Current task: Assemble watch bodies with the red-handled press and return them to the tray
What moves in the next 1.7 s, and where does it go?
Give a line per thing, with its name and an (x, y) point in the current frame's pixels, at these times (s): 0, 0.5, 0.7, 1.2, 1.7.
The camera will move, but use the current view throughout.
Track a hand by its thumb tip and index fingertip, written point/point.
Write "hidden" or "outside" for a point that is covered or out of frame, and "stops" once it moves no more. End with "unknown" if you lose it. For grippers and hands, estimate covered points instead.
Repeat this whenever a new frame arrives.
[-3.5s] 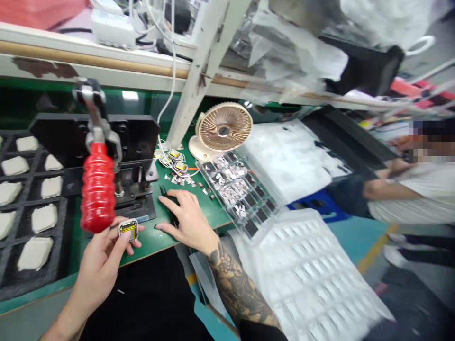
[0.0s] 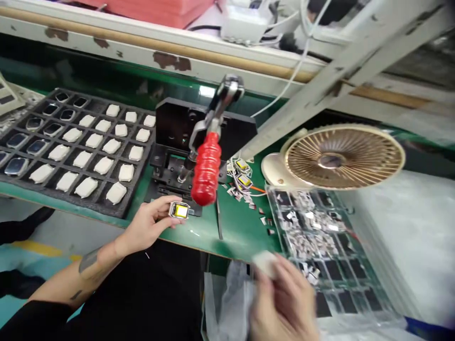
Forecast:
red-handled press lever: (207, 170) (207, 170) (207, 170) (234, 168) (264, 26)
watch body: (180, 210) (173, 209) (174, 214) (176, 209) (163, 216)
white watch back cover: (264, 263) (173, 207) (174, 212) (176, 208) (163, 216)
left hand: (178, 219)/(182, 201) (172, 211)/(177, 202) (173, 217)/(180, 207) (178, 220)/(180, 203) (164, 224)/(169, 203)
right hand: (250, 270)/(273, 260) (181, 218)/(181, 203) (181, 214)/(177, 210) (191, 215)/(206, 163) (192, 206)/(182, 192)

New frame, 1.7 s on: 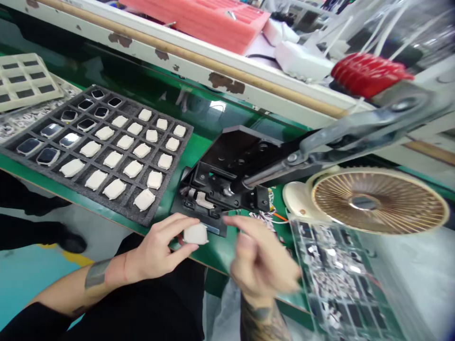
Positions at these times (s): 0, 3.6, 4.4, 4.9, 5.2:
black tweezers: hidden (273, 254) (251, 257) (261, 256) (260, 254)
watch body: (114, 101) (127, 136) (205, 233) (204, 227) (204, 222)
left hand: (194, 243)/(202, 222) (132, 140)/(135, 146) (207, 238)/(205, 223) (209, 233)/(205, 219) (205, 223)/(202, 216)
right hand: (235, 232)/(225, 216) (270, 253)/(272, 247) (227, 246)/(230, 241) (246, 250)/(245, 244) (246, 253)/(240, 251)

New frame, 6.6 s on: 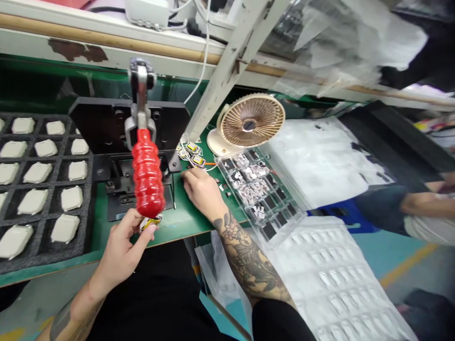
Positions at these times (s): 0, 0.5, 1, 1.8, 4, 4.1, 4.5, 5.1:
watch body: (150, 223) (154, 227) (152, 224) (154, 223) hidden (154, 218) (150, 213) (152, 215)
white watch back cover: hidden hidden hidden hidden (339, 314) (285, 262) (153, 212) (151, 213)
left hand: (153, 226)/(152, 220) (154, 234)/(155, 220) (154, 228)/(156, 219) (160, 225)/(161, 222) unknown
right hand: (185, 179)/(180, 180) (243, 183)/(237, 184) (252, 183)/(248, 184) (167, 219)/(162, 218) (351, 320)/(337, 301) (294, 274)/(293, 263) (163, 219)/(155, 211) (160, 211)/(153, 209)

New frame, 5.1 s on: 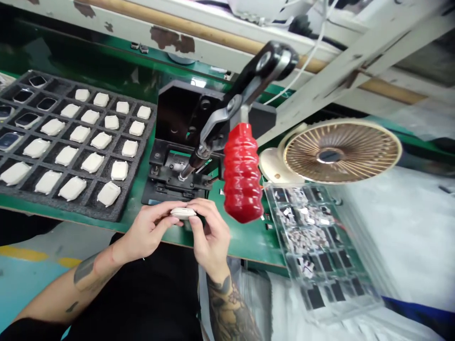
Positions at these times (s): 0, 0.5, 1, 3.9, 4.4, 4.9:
red-handled press lever: (242, 174) (250, 165) outside hidden (237, 177) (237, 177)
watch body: hidden hidden (173, 181) (49, 88) (60, 88) (60, 88)
watch body: (183, 214) (185, 210) (173, 229) hidden hidden hidden
watch body: (47, 104) (47, 104) (47, 104) hidden hidden (90, 150)
white watch back cover: (183, 212) (185, 210) (173, 229) hidden hidden hidden
left hand: (179, 217)/(188, 206) (183, 215)/(190, 199) (178, 241)/(181, 217) (59, 91)/(53, 88) unknown
right hand: (193, 213)/(187, 208) (216, 214)/(258, 185) (232, 217)/(234, 193) unknown

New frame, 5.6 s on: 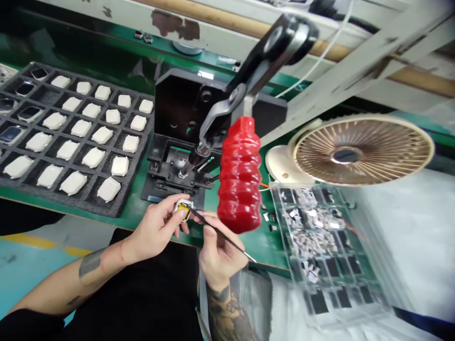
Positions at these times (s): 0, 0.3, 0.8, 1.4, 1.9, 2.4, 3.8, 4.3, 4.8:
black tweezers: (222, 234) (218, 229) (232, 228) (302, 177) (215, 214) (212, 208) stops
watch body: (183, 209) (183, 211) (179, 209) (179, 212) (182, 218) (183, 226) (166, 208) hidden hidden
left hand: (185, 210)/(191, 198) (186, 213)/(192, 200) (184, 209)/(188, 195) (184, 210)/(188, 199) (189, 225)/(186, 205) (186, 232)/(185, 222) (180, 223)/(180, 213) unknown
right hand: (203, 225)/(205, 218) (206, 222)/(204, 216) (212, 218)/(211, 215) (286, 172)/(274, 173) (199, 231)/(216, 203) (295, 216)/(295, 209) (195, 266)/(204, 240) outside outside

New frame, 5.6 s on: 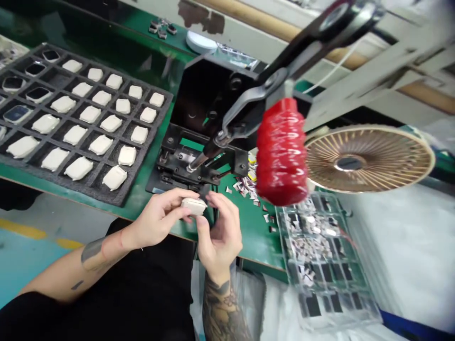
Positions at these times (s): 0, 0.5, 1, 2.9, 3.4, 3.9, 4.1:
red-handled press lever: (282, 153) (282, 153) (282, 153) hidden hidden (263, 175) (263, 175)
black tweezers: (216, 205) (216, 205) (216, 205) (216, 205) (216, 205) (237, 232) (250, 248)
watch body: hidden hidden (180, 170) (52, 72) (60, 76) stops
watch body: (193, 207) (195, 210) (192, 208) (191, 171) hidden hidden hidden
watch body: (38, 95) (38, 95) (38, 95) hidden hidden (135, 177) (188, 201)
white watch back cover: (193, 205) (195, 208) (192, 208) (191, 171) hidden hidden hidden
left hand: (191, 206)/(199, 195) (191, 212)/(202, 197) (191, 221)/(196, 201) (49, 70)/(53, 64) unknown
right hand: (201, 214)/(208, 196) (227, 207)/(238, 186) (216, 175)/(220, 155) unknown

